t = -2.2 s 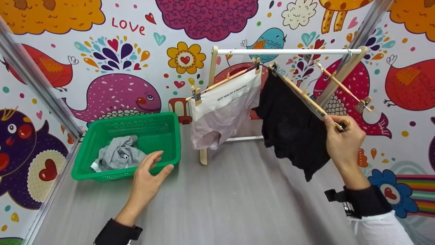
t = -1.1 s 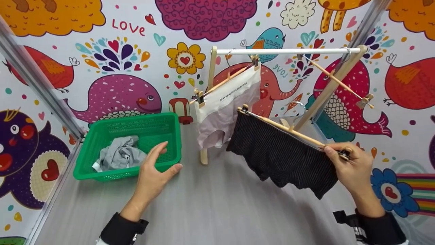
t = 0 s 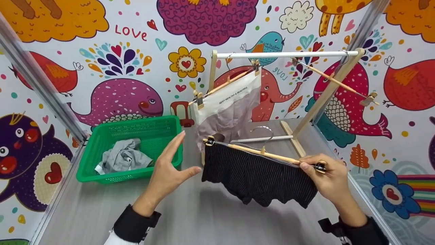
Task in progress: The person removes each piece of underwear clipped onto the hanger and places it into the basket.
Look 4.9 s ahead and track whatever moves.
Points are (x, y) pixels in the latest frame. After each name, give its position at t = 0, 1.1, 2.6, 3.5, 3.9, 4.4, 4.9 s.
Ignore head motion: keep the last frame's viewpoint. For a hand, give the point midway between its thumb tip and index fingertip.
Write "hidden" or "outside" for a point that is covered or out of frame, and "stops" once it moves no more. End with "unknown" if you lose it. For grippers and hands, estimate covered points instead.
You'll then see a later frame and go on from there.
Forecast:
black striped underwear: (258, 177) (243, 187) (234, 189) (233, 188) (232, 190) (202, 211) (205, 211)
wooden clip hanger: (262, 154) (242, 166) (236, 166) (237, 163) (240, 163) (241, 163) (243, 164)
left hand: (192, 154) (214, 165) (208, 176) (210, 175) (212, 175) stops
right hand: (302, 166) (281, 174) (281, 160) (280, 156) (282, 156) (284, 153) (272, 161)

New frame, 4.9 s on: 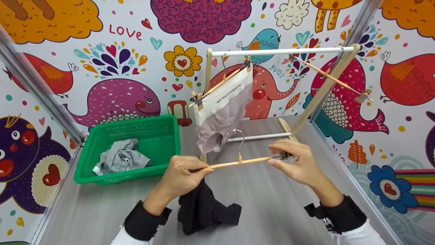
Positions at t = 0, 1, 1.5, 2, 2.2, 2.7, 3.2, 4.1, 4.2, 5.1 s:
wooden clip hanger: (240, 162) (244, 161) (246, 161) (246, 161) (247, 161) (247, 161) (250, 160) (256, 152) (257, 152) (268, 128)
left hand: (212, 175) (207, 167) (203, 166) (203, 170) (204, 168) (204, 168) (202, 169) (209, 197) (210, 201) (211, 210)
right hand: (269, 159) (272, 165) (275, 165) (276, 166) (276, 166) (276, 165) (280, 165) (285, 161) (284, 160) (296, 144)

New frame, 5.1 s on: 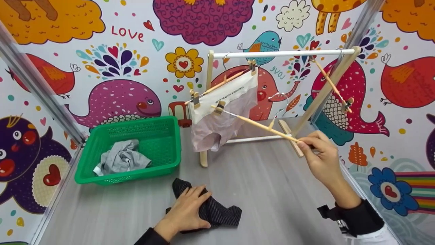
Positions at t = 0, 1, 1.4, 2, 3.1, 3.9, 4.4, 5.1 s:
black striped underwear: (212, 210) (203, 207) (201, 208) (201, 208) (201, 208) (202, 206) (198, 198) (176, 172)
wooden clip hanger: (269, 129) (297, 101) (306, 94) (304, 81) (296, 82) (300, 82) (299, 83) (296, 82)
left hand: (211, 211) (201, 208) (198, 206) (198, 205) (198, 207) (197, 200) (192, 189) (167, 163)
right hand: (297, 146) (324, 126) (329, 113) (322, 97) (308, 97) (308, 108) (307, 115) (304, 131)

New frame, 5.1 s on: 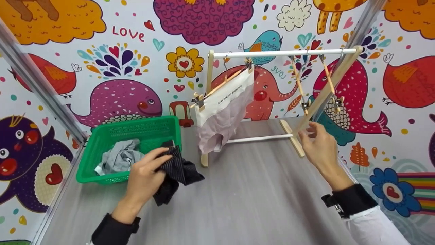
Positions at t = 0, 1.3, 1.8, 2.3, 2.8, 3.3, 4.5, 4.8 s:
black striped underwear: (175, 171) (148, 133) (153, 139) (157, 146) stops
left hand: (167, 162) (138, 120) (139, 115) (144, 122) (150, 132) (153, 140) (176, 168) (179, 170)
right hand: (305, 131) (292, 158) (288, 164) (286, 164) (281, 160) (278, 155) (249, 137) (243, 131)

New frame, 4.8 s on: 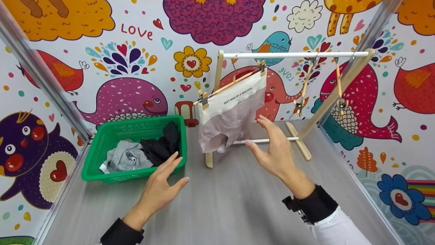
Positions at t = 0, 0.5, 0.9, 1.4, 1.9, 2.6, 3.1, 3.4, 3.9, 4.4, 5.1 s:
pale pink underwear: (230, 112) (230, 112) (230, 112) (230, 112) (230, 112) (236, 86) (230, 123) (234, 122) (235, 120) (236, 113) (248, 116)
wooden clip hanger: (234, 82) (234, 82) (234, 82) (234, 82) (234, 82) (238, 83) (242, 87) (244, 85) (244, 84) (247, 80) (262, 84)
left hand: (185, 171) (189, 176) (189, 181) (192, 188) (194, 191) (195, 191) (197, 193) (197, 194) (199, 193) (195, 193) (195, 188)
right hand: (252, 133) (238, 125) (222, 118) (206, 110) (196, 99) (220, 96) (244, 100) (256, 101) (256, 101) (259, 99) (279, 106)

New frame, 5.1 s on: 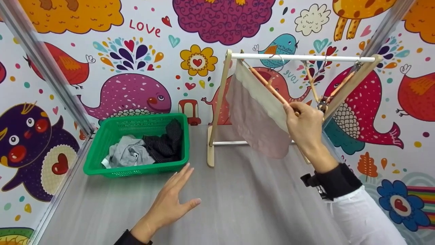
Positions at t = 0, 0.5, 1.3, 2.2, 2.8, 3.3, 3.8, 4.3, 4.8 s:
pale pink underwear: (258, 116) (266, 137) (261, 162) (251, 188) (249, 189) (241, 188) (241, 185) (208, 207) (209, 211)
wooden clip hanger: (268, 85) (274, 108) (273, 140) (254, 165) (254, 166) (248, 161) (249, 159) (250, 160) (254, 167)
left hand: (197, 186) (192, 173) (194, 154) (220, 160) (219, 169) (215, 168) (216, 169) (217, 170) (220, 175)
right hand: (285, 107) (295, 129) (301, 160) (287, 178) (286, 176) (289, 165) (291, 159) (292, 158) (279, 170)

